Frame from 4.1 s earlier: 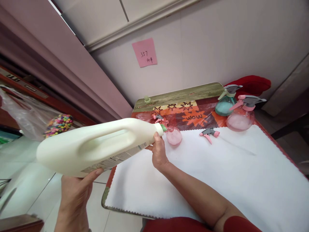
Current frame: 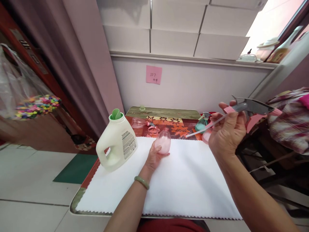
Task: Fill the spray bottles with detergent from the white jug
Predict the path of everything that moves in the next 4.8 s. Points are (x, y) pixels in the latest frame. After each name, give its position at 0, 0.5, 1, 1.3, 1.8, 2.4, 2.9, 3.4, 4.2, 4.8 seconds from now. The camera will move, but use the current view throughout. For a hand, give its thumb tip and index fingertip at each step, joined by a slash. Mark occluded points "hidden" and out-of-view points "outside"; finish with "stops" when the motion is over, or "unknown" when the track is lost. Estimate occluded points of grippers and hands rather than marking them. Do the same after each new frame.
pink translucent bottle: (163, 142) (157, 142) (159, 144) (159, 144) (160, 147) (158, 148) (160, 146) (161, 145) (164, 150) (162, 150)
pink and grey spray head with tube: (251, 108) (199, 106) (178, 110) (172, 122) (174, 125) (174, 128) (175, 127) (175, 126) (176, 127) (178, 131)
left hand: (162, 146)/(161, 140) (149, 143)/(156, 138) (149, 143)/(158, 139) (148, 143)/(160, 139) (146, 143)/(166, 145) (148, 141)/(165, 151) (149, 142)/(165, 144) (165, 156)/(152, 141) (156, 147)/(166, 145) (153, 143)/(169, 155)
right hand: (233, 110)/(230, 106) (185, 109)/(188, 106) (169, 115)/(171, 112) (166, 124)/(165, 124) (168, 128)/(164, 126) (167, 130)/(161, 131) (168, 128)/(164, 130) (169, 127)/(165, 129) (167, 131)/(168, 134) (167, 132)/(167, 135)

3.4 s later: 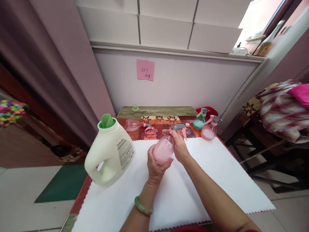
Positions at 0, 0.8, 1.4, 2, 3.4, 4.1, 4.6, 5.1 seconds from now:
pink translucent bottle: (163, 150) (168, 155) (165, 156) (166, 153) (162, 151) (165, 155) stops
pink and grey spray head with tube: (179, 128) (181, 130) (184, 134) (183, 130) (181, 129) (180, 131) stops
left hand: (170, 162)/(153, 146) (159, 154)/(169, 149) (154, 148)/(173, 161) (161, 154)/(165, 147) (170, 161)/(154, 146) (154, 149)/(170, 151) stops
right hand: (173, 130)/(168, 133) (171, 135)/(171, 137) (172, 136)/(171, 139) (172, 131)/(171, 139) (175, 129)/(170, 135) unknown

